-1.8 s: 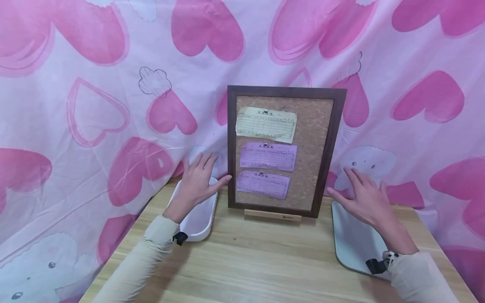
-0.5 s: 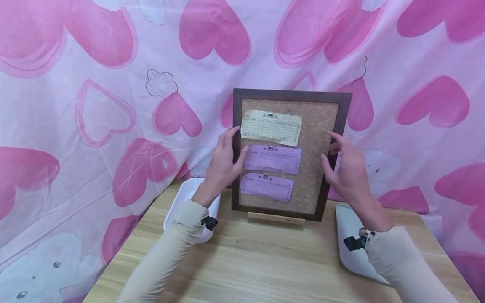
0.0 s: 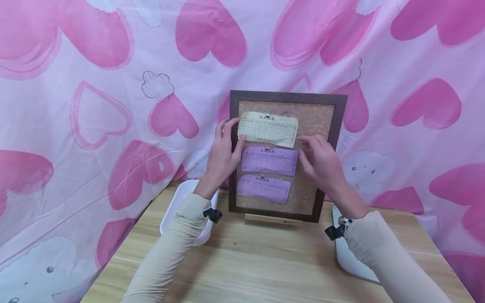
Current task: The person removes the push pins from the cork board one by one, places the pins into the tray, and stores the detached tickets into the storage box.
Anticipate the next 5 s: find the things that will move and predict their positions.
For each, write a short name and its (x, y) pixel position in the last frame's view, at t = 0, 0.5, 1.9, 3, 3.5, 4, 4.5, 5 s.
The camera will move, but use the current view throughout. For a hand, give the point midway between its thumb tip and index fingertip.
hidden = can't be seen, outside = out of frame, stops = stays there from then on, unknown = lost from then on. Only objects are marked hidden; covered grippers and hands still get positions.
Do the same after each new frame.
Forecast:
right hand: (301, 145) (286, 136) (272, 118) (269, 117) (269, 117) (269, 118) (269, 118) (267, 122)

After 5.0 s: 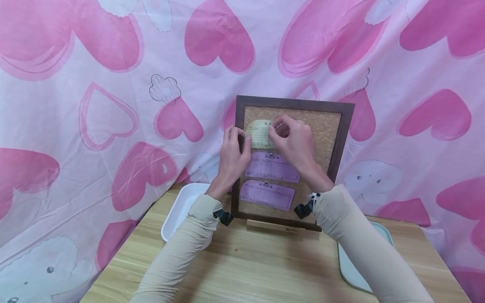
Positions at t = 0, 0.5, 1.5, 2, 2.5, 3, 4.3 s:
yellow paper ticket: (265, 135) (266, 133) (232, 143) (224, 150) (213, 161) (216, 178) (204, 205)
small metal push pin: (271, 125) (282, 134) (313, 174) (338, 200) (351, 217) (352, 224) (350, 239)
left hand: (248, 136) (239, 139) (205, 158) (193, 165) (182, 169) (190, 170) (195, 192)
right hand: (273, 127) (284, 136) (317, 177) (340, 204) (354, 221) (356, 228) (356, 243)

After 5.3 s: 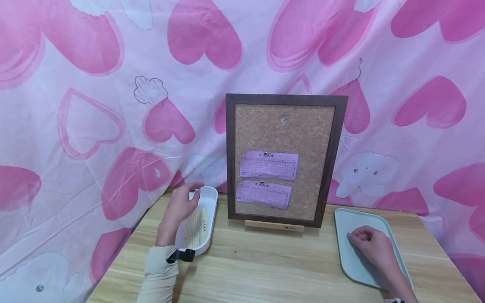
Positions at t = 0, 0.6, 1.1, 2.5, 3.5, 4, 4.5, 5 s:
left hand: (201, 189) (217, 180) (231, 167) (242, 163) stops
right hand: (354, 237) (338, 221) (317, 204) (282, 172) (269, 158) (267, 157) stops

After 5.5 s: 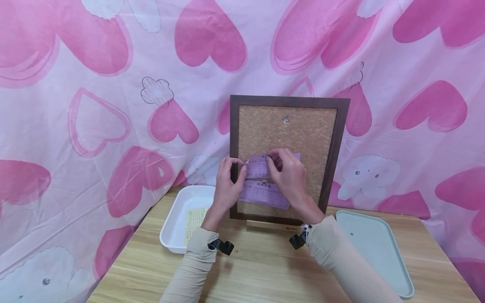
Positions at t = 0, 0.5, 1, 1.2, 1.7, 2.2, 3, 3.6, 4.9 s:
purple paper ticket: (264, 167) (264, 167) (265, 166) (265, 166) (269, 166) (269, 167) (256, 167) (244, 169) (211, 192)
small metal push pin: (267, 156) (267, 156) (267, 156) (267, 157) (271, 160) (282, 166) (301, 181) (321, 195) (352, 218)
left hand: (245, 166) (245, 166) (245, 168) (246, 168) (245, 168) (242, 170) (229, 172) (218, 175) (190, 176)
right hand: (269, 157) (270, 157) (269, 159) (270, 161) (273, 163) (284, 169) (305, 184) (323, 198) (358, 219)

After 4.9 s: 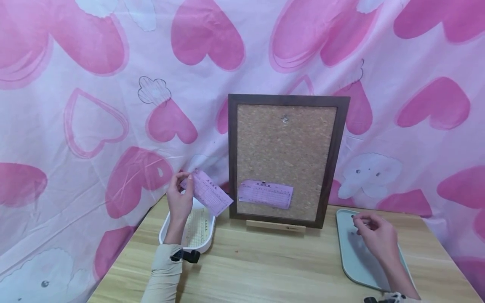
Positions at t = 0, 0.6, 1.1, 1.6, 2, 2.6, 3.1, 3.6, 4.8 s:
purple paper ticket: (210, 193) (198, 200) (190, 210) (193, 217) (195, 219) (195, 219) (196, 220) (194, 223) (194, 223)
small metal push pin: (353, 217) (360, 222) (361, 228) (358, 233) stops
left hand: (189, 176) (187, 176) (189, 184) (193, 192) (195, 194) (195, 194) (194, 193) (197, 192) (227, 183)
right hand: (358, 219) (365, 224) (366, 231) (364, 235) (363, 237) (366, 234) (365, 233) (364, 233) (330, 218)

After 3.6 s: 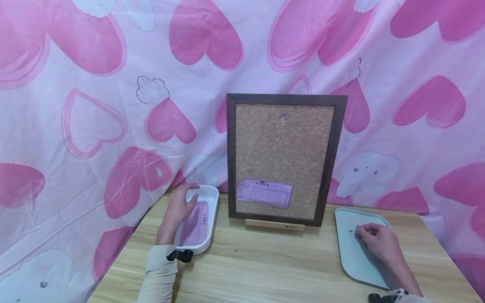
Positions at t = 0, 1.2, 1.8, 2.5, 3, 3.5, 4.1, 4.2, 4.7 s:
left hand: (196, 192) (226, 183) (234, 183) (241, 186) stops
right hand: (362, 231) (329, 216) (303, 213) (288, 205) (279, 199) (269, 190) (265, 184) stops

